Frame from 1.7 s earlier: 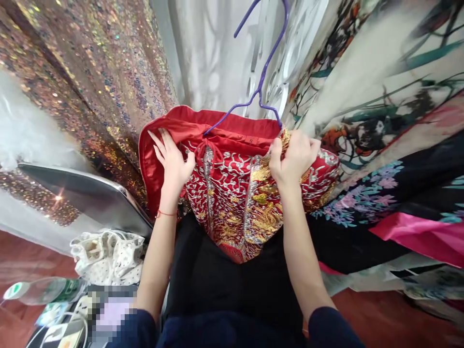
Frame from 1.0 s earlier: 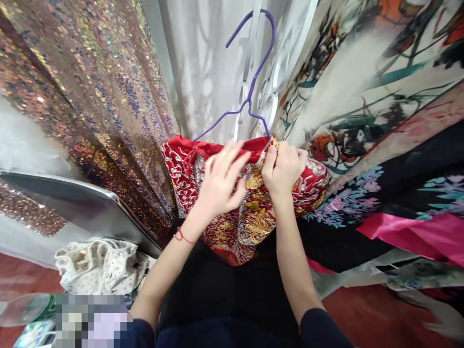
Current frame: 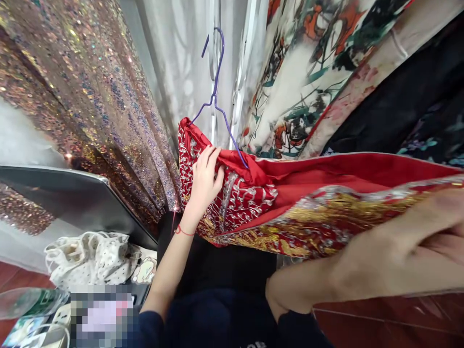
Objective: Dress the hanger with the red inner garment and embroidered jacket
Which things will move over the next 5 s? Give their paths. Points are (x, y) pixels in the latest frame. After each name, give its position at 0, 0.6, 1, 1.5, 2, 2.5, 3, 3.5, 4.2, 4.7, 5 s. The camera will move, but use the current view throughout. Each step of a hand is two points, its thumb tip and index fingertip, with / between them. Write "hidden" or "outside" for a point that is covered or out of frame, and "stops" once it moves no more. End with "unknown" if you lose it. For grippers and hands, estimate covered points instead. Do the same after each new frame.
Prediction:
red and gold embroidered jacket: (334, 213) (201, 247) (206, 297) (214, 293) (169, 311) (196, 347) (237, 246) (186, 216) (50, 191) (77, 189) (67, 189)
red inner skirt with silver embroidery and ties: (228, 198) (249, 165) stops
left hand: (219, 168)/(222, 154) (219, 259)/(208, 237) (190, 286)/(193, 286) (170, 268)/(169, 243) (138, 238)/(138, 233) (219, 310)/(223, 305) (219, 240)/(216, 221) (149, 179)/(148, 168) outside (38, 228)/(34, 199) (44, 221)/(48, 212)
right hand: (434, 206)/(353, 194) (204, 297)/(192, 256) (226, 238)/(223, 203) (258, 275)/(258, 265) outside (210, 271)/(206, 244) (256, 216)/(268, 200) (211, 210)/(207, 195) (47, 230)/(63, 220) (97, 225)/(103, 227) (99, 230)/(96, 229)

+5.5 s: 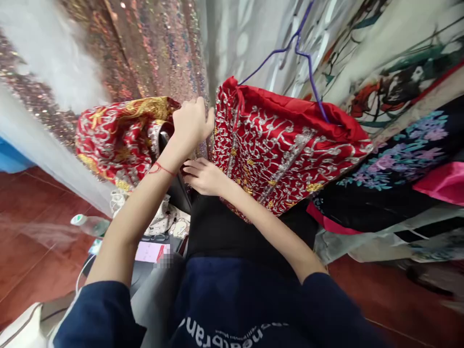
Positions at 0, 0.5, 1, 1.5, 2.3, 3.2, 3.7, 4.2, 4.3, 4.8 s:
red inner skirt with silver embroidery and ties: (279, 150) (285, 143) (277, 150) (281, 154) (287, 142) (288, 146) (285, 154) (288, 140) (288, 140) (286, 137)
left hand: (215, 109)/(208, 108) (241, 82)/(236, 100) (248, 107)/(245, 108) (247, 113)/(244, 107) (237, 124)/(244, 102) (235, 126)/(246, 100) (230, 125)/(243, 101) (250, 121)/(244, 103) (249, 116)/(242, 106) (247, 107)/(239, 110)
right hand: (190, 179)/(187, 181) (234, 133)/(239, 130) (277, 166)/(274, 175) (281, 173)/(277, 183) (248, 137)/(244, 134) (250, 158)/(247, 163) (276, 184)/(277, 194) (244, 137)/(245, 137) (240, 132)/(243, 131) (241, 122)/(242, 123)

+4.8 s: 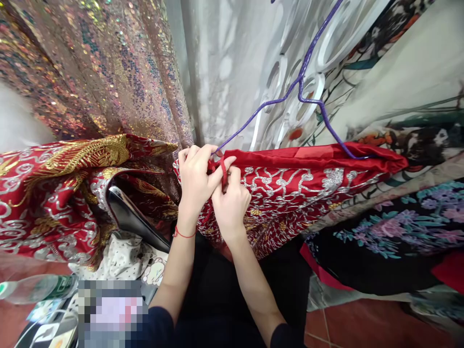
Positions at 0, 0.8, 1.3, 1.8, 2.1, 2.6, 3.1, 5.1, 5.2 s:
red inner skirt with silver embroidery and ties: (276, 189) (275, 190) (278, 186) (262, 202) (254, 210) (264, 225) (261, 232) (160, 233) (155, 201)
left hand: (228, 157)/(219, 158) (230, 153)/(221, 156) (213, 163)/(214, 157) (172, 165)/(176, 158) (184, 179)/(189, 164) (244, 223)/(232, 197) (232, 209)/(227, 213) (80, 144)/(77, 139) unknown
right hand: (220, 174)/(223, 170) (216, 219)/(213, 220) (291, 208)/(283, 205) (330, 155)/(327, 160) (313, 170)/(313, 177) (318, 185)/(323, 186) (310, 198)/(325, 190) (168, 298)/(217, 226) (174, 234)/(210, 204)

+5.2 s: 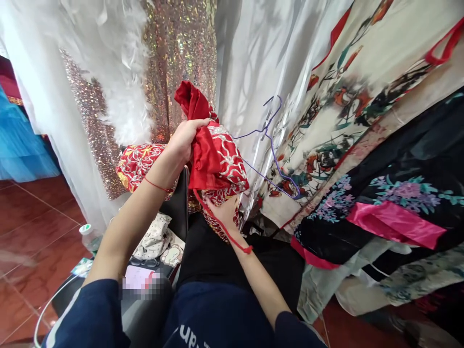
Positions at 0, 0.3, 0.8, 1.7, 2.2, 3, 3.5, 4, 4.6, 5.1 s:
red inner skirt with silver embroidery and ties: (216, 164) (183, 135) (108, 179) (100, 188) (197, 184) (248, 226) (257, 206) (259, 200) (261, 199) (261, 195)
left hand: (209, 124)/(212, 124) (149, 104)/(156, 105) (41, 182)/(27, 173) (20, 194)/(38, 187) (152, 186)/(156, 182) (215, 225)/(217, 223) (234, 167)/(232, 167) (247, 158)/(244, 161) (239, 165)/(235, 170) (239, 167)/(236, 172)
right hand: (211, 197)/(232, 184) (219, 146)/(227, 131) unknown

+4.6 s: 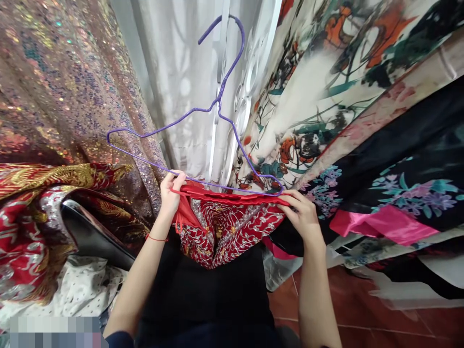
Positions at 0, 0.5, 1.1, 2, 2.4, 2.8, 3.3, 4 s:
red inner skirt with silver embroidery and ties: (225, 220) (224, 219) (223, 203) (218, 207) (211, 206) (205, 207) (204, 209) (209, 205)
left hand: (184, 174)/(181, 179) (184, 180)/(182, 185) (185, 186)/(182, 192) (168, 218)/(166, 217) (125, 161)/(127, 174) (134, 133)/(118, 155) (139, 145)/(146, 157) (159, 158)/(160, 138)
right hand: (279, 201)/(274, 201) (283, 196)/(279, 195) (268, 139)/(263, 143) (239, 165)/(251, 174) (244, 166)/(263, 173) (249, 167)/(263, 175) (245, 187)/(250, 177) (186, 140)/(181, 143)

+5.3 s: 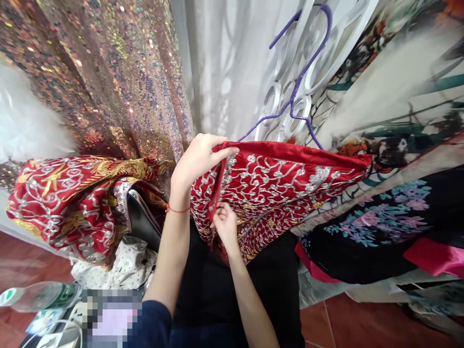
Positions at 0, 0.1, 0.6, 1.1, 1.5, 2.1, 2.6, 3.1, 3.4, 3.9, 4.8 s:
red inner skirt with silver embroidery and ties: (265, 189) (264, 189) (269, 185) (273, 185) (271, 184) (272, 184) (273, 184) (273, 186) (269, 189) (272, 188) (266, 191)
left hand: (236, 149)/(228, 161) (237, 151)/(230, 160) (237, 151)/(225, 163) (239, 152)/(227, 163) (239, 153)/(227, 164) (238, 150)/(226, 162) (238, 149)/(224, 161) (239, 149)/(222, 162) (240, 151)/(220, 163) (203, 174)/(193, 165) (212, 192)/(217, 195)
right hand: (210, 209)/(214, 208) (207, 209)/(214, 209) (215, 207)/(214, 212) (218, 204)/(217, 205) (219, 205)/(217, 210) (219, 205)/(216, 211) (221, 191)/(215, 196) (225, 177)/(218, 182) (220, 180)/(214, 189) (219, 184)/(213, 190) (214, 188)/(209, 200)

